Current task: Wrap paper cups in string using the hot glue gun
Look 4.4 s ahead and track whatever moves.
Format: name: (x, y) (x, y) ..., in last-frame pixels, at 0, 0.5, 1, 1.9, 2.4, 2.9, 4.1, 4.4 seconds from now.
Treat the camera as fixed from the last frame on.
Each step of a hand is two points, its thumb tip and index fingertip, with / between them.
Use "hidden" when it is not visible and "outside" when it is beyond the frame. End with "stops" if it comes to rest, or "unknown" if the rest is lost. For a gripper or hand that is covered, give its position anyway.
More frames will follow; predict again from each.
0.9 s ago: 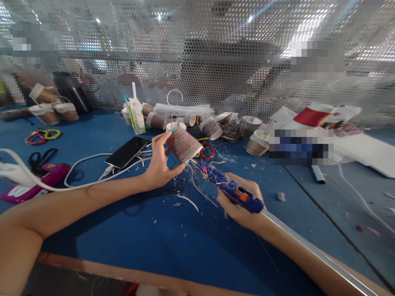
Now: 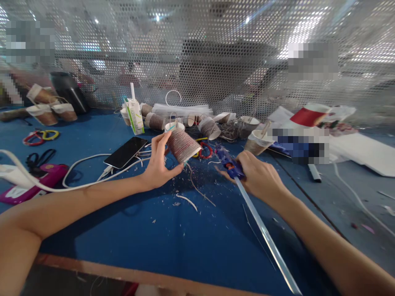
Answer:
string-wrapped paper cup: (183, 146) (186, 148) (189, 154) (192, 159) (192, 160) (193, 160) (196, 166) (196, 168)
blue hot glue gun: (230, 165) (236, 172) (244, 175) stops
left hand: (184, 163)/(173, 131) (187, 166)/(176, 131) (188, 171)/(182, 135) (189, 175)/(189, 141) (189, 175)/(188, 141) (189, 176)/(188, 141) (189, 183)/(195, 147) (190, 185)/(196, 149)
right hand: (224, 172)/(238, 168) (226, 175)/(236, 172) (200, 183)/(211, 176) (220, 171)/(219, 170) (202, 186)/(202, 178) (205, 177)/(213, 196) (215, 173)/(218, 183) (216, 171)/(218, 181)

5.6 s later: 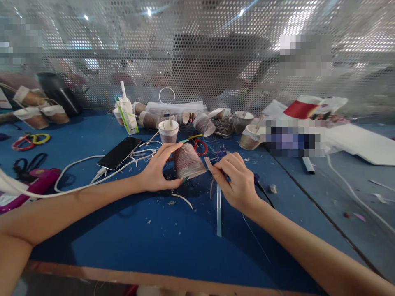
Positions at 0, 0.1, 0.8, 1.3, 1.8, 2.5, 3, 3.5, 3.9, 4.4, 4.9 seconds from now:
string-wrapped paper cup: (189, 163) (189, 163) (189, 163) (189, 161) (188, 161) (188, 157) (190, 159) (191, 162) (193, 163) (187, 166) (177, 149)
blue hot glue gun: (237, 171) (237, 171) (237, 171) (237, 171) (237, 171) (237, 171) (237, 171) (237, 171) (237, 171) (237, 171) (230, 166)
left hand: (183, 179)/(186, 144) (183, 180)/(187, 145) (182, 180)/(186, 144) (181, 178)/(184, 143) (181, 180)/(181, 142) (179, 181)/(174, 137) (179, 186)/(172, 141) (183, 186)/(183, 141) (179, 183)/(185, 141) (183, 169)/(187, 142) (177, 156)/(168, 138)
right hand: (209, 164)/(215, 176) (209, 164)/(215, 176) (210, 165)/(215, 177) (210, 164)/(216, 177) (209, 164)/(215, 178) (216, 183)/(222, 160) (200, 185)/(219, 142) (206, 175)/(205, 142) (208, 174)/(203, 143) (209, 188)/(197, 149) (234, 174)/(236, 167)

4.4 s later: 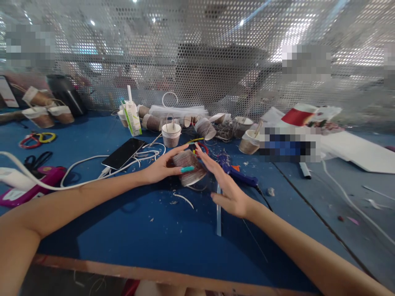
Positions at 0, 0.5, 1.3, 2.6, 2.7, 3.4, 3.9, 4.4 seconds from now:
string-wrapped paper cup: (189, 167) (181, 151) (179, 150) stops
blue hot glue gun: (231, 173) (230, 169) (250, 152) (233, 167) (233, 167) (233, 169) (230, 170) (239, 157)
left hand: (185, 170)/(190, 144) (181, 158)/(172, 140) (180, 154)/(169, 142) (183, 157)/(172, 141) (182, 156)/(172, 140) (181, 153)/(170, 139) stops
right hand: (211, 189)/(200, 151) (234, 177)/(236, 170) (233, 154)/(232, 156) (216, 173)/(226, 176) (216, 174)/(226, 176) (219, 177)/(230, 179) (220, 178)/(228, 180) (226, 157)/(236, 164)

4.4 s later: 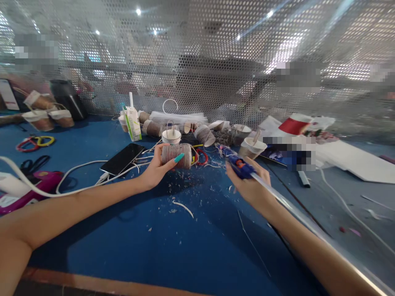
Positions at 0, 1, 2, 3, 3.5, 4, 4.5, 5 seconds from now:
string-wrapped paper cup: (177, 155) (183, 176) (183, 186) (183, 185) (183, 186) (181, 181) (166, 162) (184, 157)
blue hot glue gun: (238, 165) (229, 180) (229, 180) (229, 180) (229, 180) (229, 180) (229, 180) (225, 179)
left hand: (180, 158)/(169, 147) (179, 163)/(181, 167) (183, 171)/(185, 175) (183, 172)/(188, 172) (182, 174)/(191, 171) (177, 166)/(188, 165) (164, 142)/(180, 153) (182, 172)/(177, 146)
right hand: (225, 165)/(235, 172) (202, 191)/(207, 182) (218, 176)/(224, 196) (211, 178)/(221, 195) (207, 181)/(214, 196) unknown

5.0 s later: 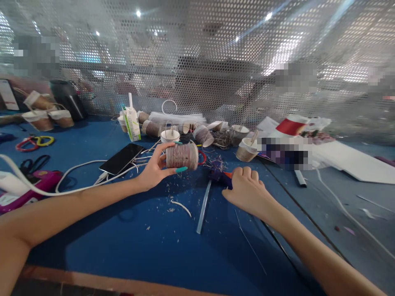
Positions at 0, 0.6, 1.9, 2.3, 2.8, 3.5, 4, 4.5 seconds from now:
blue hot glue gun: (222, 178) (222, 172) (257, 173) (242, 174) (240, 174) stops
left hand: (180, 171)/(175, 146) (175, 171)/(182, 169) (177, 169)/(175, 155) (179, 170)/(174, 152) (179, 170)/(175, 154) (179, 170)/(176, 155) (178, 170)/(175, 153) (178, 170)/(173, 151)
right hand: (229, 187)/(233, 179) (230, 177)/(226, 172) (230, 167)/(230, 176) (219, 177)/(228, 181) (221, 178)/(227, 182) (221, 179)/(228, 182) stops

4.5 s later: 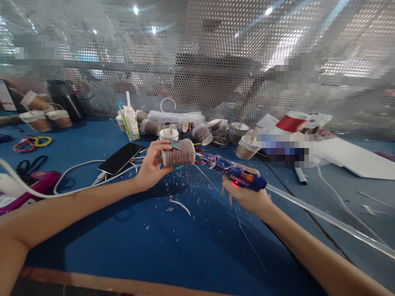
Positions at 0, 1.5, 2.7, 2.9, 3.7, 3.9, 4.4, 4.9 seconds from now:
string-wrapped paper cup: (179, 153) (175, 149) (181, 160) (183, 163) (187, 170) (188, 171) (189, 175) (187, 170)
blue hot glue gun: (238, 173) (223, 169) (221, 178) stops
left hand: (177, 169)/(171, 150) (175, 165)/(165, 141) (176, 174)/(172, 149) (177, 176)/(175, 151) (179, 182)/(182, 156) (180, 183)/(184, 158) (180, 186)/(185, 160) (180, 178)/(182, 156)
right hand: (223, 179)/(226, 182) (222, 174)/(227, 172) (253, 174)/(227, 188) (261, 175)/(231, 188) (255, 178)/(230, 185) (250, 179)/(229, 184) (249, 170)/(231, 177) (249, 158)/(249, 151)

